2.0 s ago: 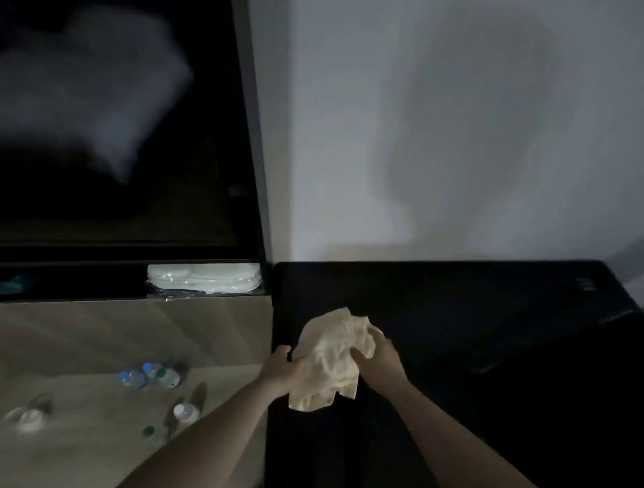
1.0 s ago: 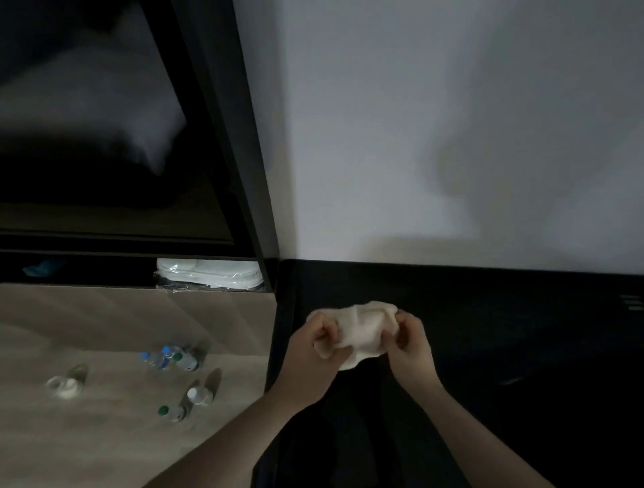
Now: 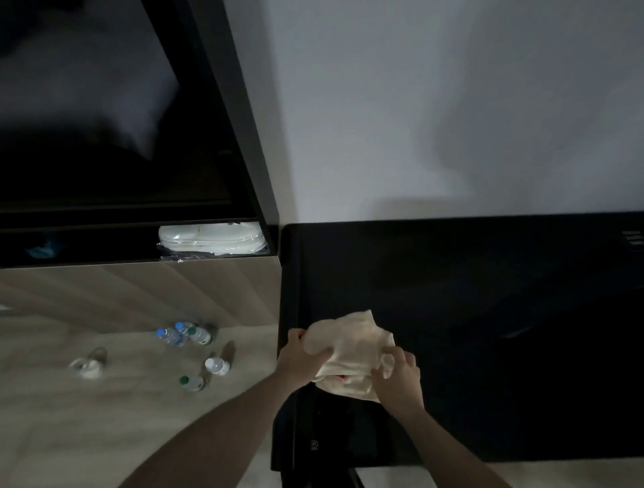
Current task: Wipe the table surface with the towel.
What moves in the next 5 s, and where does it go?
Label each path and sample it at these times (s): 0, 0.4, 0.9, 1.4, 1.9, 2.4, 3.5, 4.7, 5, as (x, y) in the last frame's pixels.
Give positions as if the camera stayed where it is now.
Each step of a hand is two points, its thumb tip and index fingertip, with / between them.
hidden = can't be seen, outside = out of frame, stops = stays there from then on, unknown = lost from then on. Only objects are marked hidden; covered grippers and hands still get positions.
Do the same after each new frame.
cream towel: (348, 354) (351, 355) (350, 360) (359, 369) (364, 392) (336, 456) (481, 440) (620, 416) (633, 399)
left hand: (332, 348)/(308, 334) (330, 344)/(325, 341) (339, 369)/(338, 361) (287, 383)/(294, 360) (277, 388)/(290, 353) (271, 416)/(293, 381) (355, 401)/(371, 365) (480, 396)/(480, 336) (478, 395)/(479, 331)
right hand: (375, 371)/(383, 349) (377, 358)/(378, 358) (377, 368)/(379, 368) (314, 362)/(336, 334) (314, 378)/(342, 355) (300, 447)/(323, 413) (446, 401)/(470, 388) (577, 383)/(599, 370) (588, 367)/(611, 356)

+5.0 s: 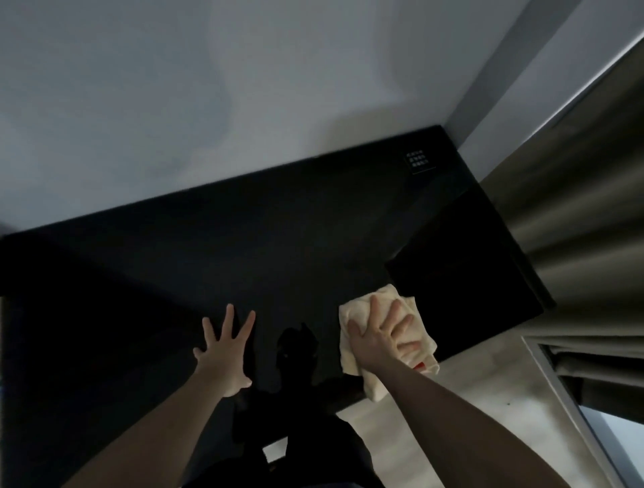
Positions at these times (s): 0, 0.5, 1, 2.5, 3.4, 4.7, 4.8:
cream towel: (387, 335) (378, 351) (433, 327) (448, 315) (422, 311) (226, 434) (229, 427)
left hand: (249, 383)/(250, 311) (238, 380)/(248, 311) (329, 376)/(306, 323) (333, 394)/(305, 350) (246, 411)/(219, 354) outside/(13, 430) outside/(14, 429)
right hand: (351, 316)/(375, 295) (334, 345)/(361, 316) (398, 330)/(411, 296) (410, 321)/(423, 285) (381, 312)/(410, 279) (176, 428)/(230, 385) (178, 422)/(233, 379)

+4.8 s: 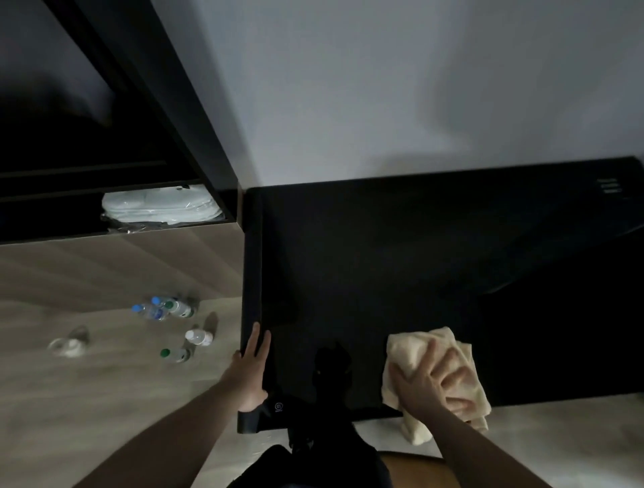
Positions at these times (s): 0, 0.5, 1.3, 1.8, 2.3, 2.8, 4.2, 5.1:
cream towel: (435, 378) (408, 384) (281, 390) (292, 370) (278, 397) (357, 357) (426, 337) (467, 338)
left hand: (267, 388)/(267, 327) (245, 387)/(259, 330) (210, 353)/(240, 312) (210, 361)/(243, 329) (211, 355)/(243, 321) (263, 353)/(276, 295) (329, 352)/(320, 289) (368, 357)/(367, 299)
right hand: (388, 361)/(435, 340) (365, 360)/(411, 346) (241, 376)/(287, 350) (250, 361)/(292, 331) (238, 385)/(289, 358) (314, 340)/(365, 323) (385, 320)/(424, 305) (426, 333)/(459, 307)

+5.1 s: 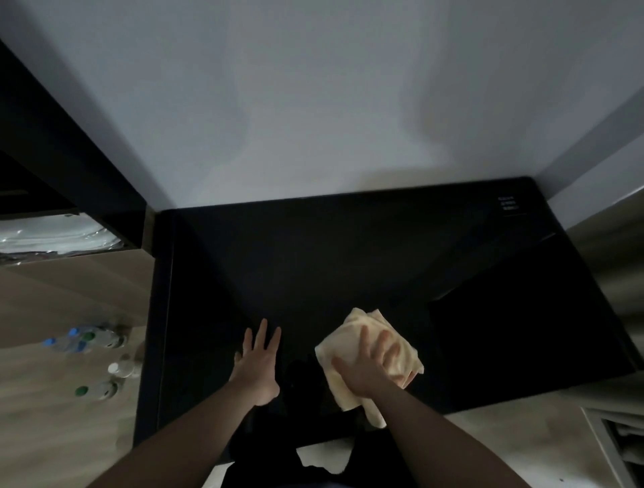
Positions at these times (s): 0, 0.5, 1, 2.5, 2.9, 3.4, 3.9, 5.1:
cream towel: (368, 359) (451, 338) (498, 325) (594, 297) (515, 303) (519, 316) (528, 305) (430, 335)
left hand: (271, 387)/(274, 325) (363, 359)/(357, 304) (427, 355)/(417, 303) (495, 353)/(462, 297) (425, 370)/(398, 317) (418, 366)/(385, 315) (391, 367)/(356, 314) (289, 383)/(283, 328)
right hand: (328, 357)/(364, 327) (411, 341)/(443, 306) (469, 328)/(486, 297) (565, 300)/(576, 276) (478, 309)/(501, 284) (498, 321)/(510, 295) (493, 303)/(516, 283) (390, 336)/(422, 312)

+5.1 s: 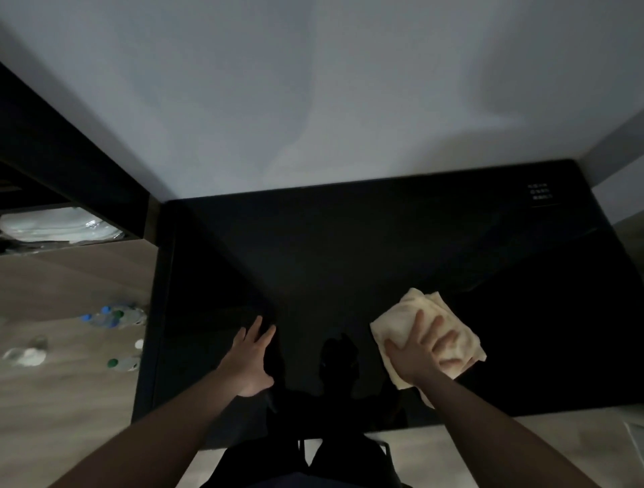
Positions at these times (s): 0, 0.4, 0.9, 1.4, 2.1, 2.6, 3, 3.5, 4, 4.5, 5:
cream towel: (427, 339) (385, 349) (242, 378) (264, 361) (151, 364) (158, 364) (167, 337) (161, 335) (169, 345) (194, 304) (195, 339)
left hand: (272, 380)/(272, 323) (225, 374)/(222, 318) (127, 403)/(146, 340) (146, 375)/(159, 317) (80, 354)/(112, 316) (152, 409)/(182, 358) (169, 369)/(186, 323) (168, 369)/(175, 322) (174, 367)/(187, 325) (211, 319)/(206, 283) (188, 355)/(190, 330)
right hand: (382, 338)/(421, 313) (345, 343)/(383, 321) (205, 387)/(245, 351) (230, 363)/(269, 331) (111, 364)/(160, 337) (169, 430)/(212, 403) (193, 422)/(229, 380) (190, 437)/(221, 391) (214, 423)/(238, 371) (247, 397)/(260, 343) (239, 403)/(254, 348)

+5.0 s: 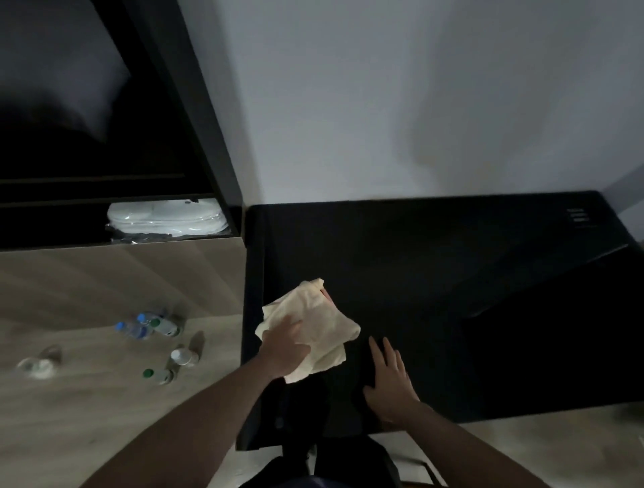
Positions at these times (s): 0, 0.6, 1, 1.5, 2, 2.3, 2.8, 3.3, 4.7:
cream towel: (308, 329) (315, 323) (382, 326) (394, 324) (521, 310) (472, 304) (460, 303) (502, 293) (607, 279)
left hand: (307, 343)/(299, 322) (264, 402)/(249, 336) (260, 401)/(246, 335) (286, 389)/(291, 327) (394, 385)/(366, 322) (396, 387)/(369, 319) (391, 388)/(364, 316) (404, 363)/(384, 311) (558, 349)/(522, 296)
right hand: (367, 387)/(372, 337) (294, 346)/(301, 303) (358, 338)/(375, 308) (377, 350)/(380, 308) (494, 324)/(503, 294) (450, 337)/(446, 292) (436, 334)/(429, 296) (493, 317)/(483, 282) (596, 299)/(584, 269)

